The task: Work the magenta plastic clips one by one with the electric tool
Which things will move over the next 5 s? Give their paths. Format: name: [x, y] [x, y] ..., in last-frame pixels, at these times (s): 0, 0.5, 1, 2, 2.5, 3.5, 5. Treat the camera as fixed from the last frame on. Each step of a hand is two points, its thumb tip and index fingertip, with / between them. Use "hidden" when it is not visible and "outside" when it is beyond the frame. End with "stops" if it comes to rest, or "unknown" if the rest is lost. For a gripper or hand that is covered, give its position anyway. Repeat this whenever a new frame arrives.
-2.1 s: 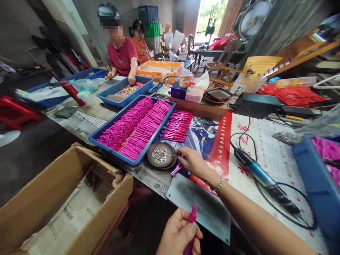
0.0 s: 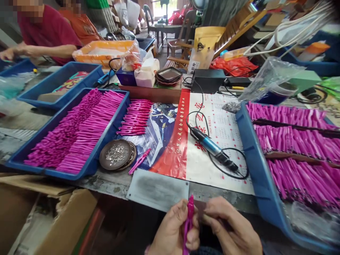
magenta plastic clip: [188, 223] [196, 224] [192, 225] [189, 229] [191, 236] [143, 228] [185, 215]
left hand: [187, 203]/[193, 213] [194, 204]/[198, 211] [192, 202]/[197, 214] [196, 212]/[200, 220] [200, 221]/[208, 228] [153, 201]/[161, 209] [187, 198]/[197, 204]
right hand: [207, 216]/[206, 220] [206, 214]/[204, 219] [206, 214]/[208, 223] [203, 222]/[207, 230] [205, 235]/[199, 212] [145, 164]/[148, 163] [210, 154]/[215, 145]

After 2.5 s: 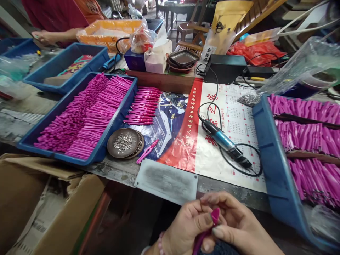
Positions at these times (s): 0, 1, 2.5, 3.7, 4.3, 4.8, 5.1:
magenta plastic clip: [206, 229] [156, 216] [198, 208] [179, 155] [173, 157] stops
blue and black corded electric screwdriver: [225, 143] [225, 143] [223, 140] [309, 184] [282, 176] [271, 177] [270, 176]
left hand: [212, 214]/[219, 221] [162, 190]/[170, 199] [198, 190]/[208, 197] [183, 155]/[181, 155] [256, 240]/[237, 212] [252, 236]/[235, 220] [249, 238]/[234, 217]
right hand: [218, 229]/[211, 205] [154, 154]/[156, 153] [224, 147]/[228, 139] [317, 185]/[286, 163] [289, 175]/[263, 156] [276, 179]/[255, 161] [273, 180]/[253, 159]

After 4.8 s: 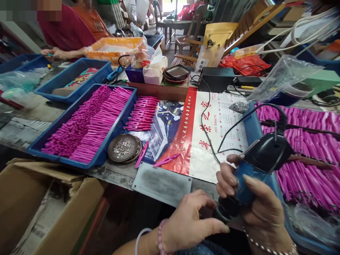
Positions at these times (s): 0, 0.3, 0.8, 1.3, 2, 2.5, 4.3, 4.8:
magenta plastic clip: [167, 160] [167, 160] [167, 160] [167, 160] [167, 160] [167, 160] [180, 195] [189, 202]
blue and black corded electric screwdriver: [251, 177] [249, 176] [243, 176] [239, 175] [240, 174] [233, 176] hidden hidden
left hand: [234, 231]/[222, 218] [233, 233]/[221, 215] [235, 236]/[222, 218] [232, 237]/[223, 225] [231, 233]/[220, 222] [222, 235]/[218, 229] [184, 184]/[185, 190] [191, 183]/[196, 191]
right hand: [247, 177]/[233, 162] [245, 177]/[233, 161] [243, 177]/[230, 160] [240, 178]/[224, 163] [242, 176]/[228, 161] [241, 176]/[225, 163] unknown

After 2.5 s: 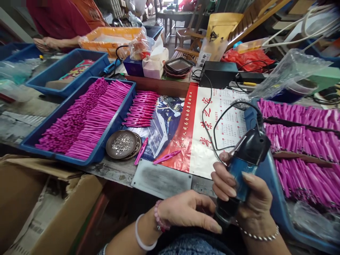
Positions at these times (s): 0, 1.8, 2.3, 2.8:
magenta plastic clip: [167, 157] [180, 193] [190, 199] [182, 199]
blue and black corded electric screwdriver: [242, 176] hidden hidden [240, 183]
left hand: [224, 233]/[220, 226] [185, 181]/[185, 187] [192, 180]/[197, 188] [183, 182]/[191, 189]

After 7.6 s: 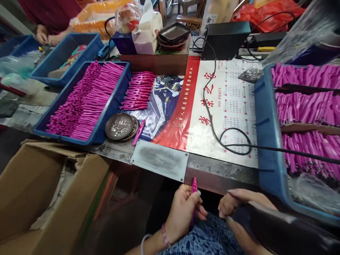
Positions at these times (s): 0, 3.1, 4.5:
magenta plastic clip: [194, 198] [196, 191] [192, 187]
left hand: [201, 188]/[197, 193] [199, 192]/[195, 202] [193, 184]/[200, 193]

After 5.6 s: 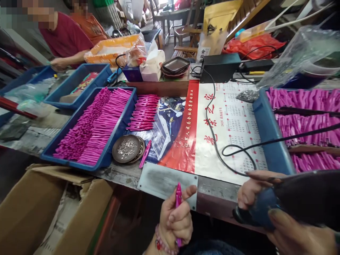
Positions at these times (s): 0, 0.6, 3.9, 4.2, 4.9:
magenta plastic clip: [178, 209] [196, 205] [213, 221] [214, 221] [209, 218]
blue and black corded electric screwdriver: [279, 205] [264, 202] hidden hidden hidden
left hand: [176, 189]/[191, 189] [194, 197]/[194, 202] [216, 224]/[215, 238] [216, 225]/[216, 238] [213, 216]/[218, 228]
right hand: [269, 200]/[254, 174] [251, 202]/[235, 181] unknown

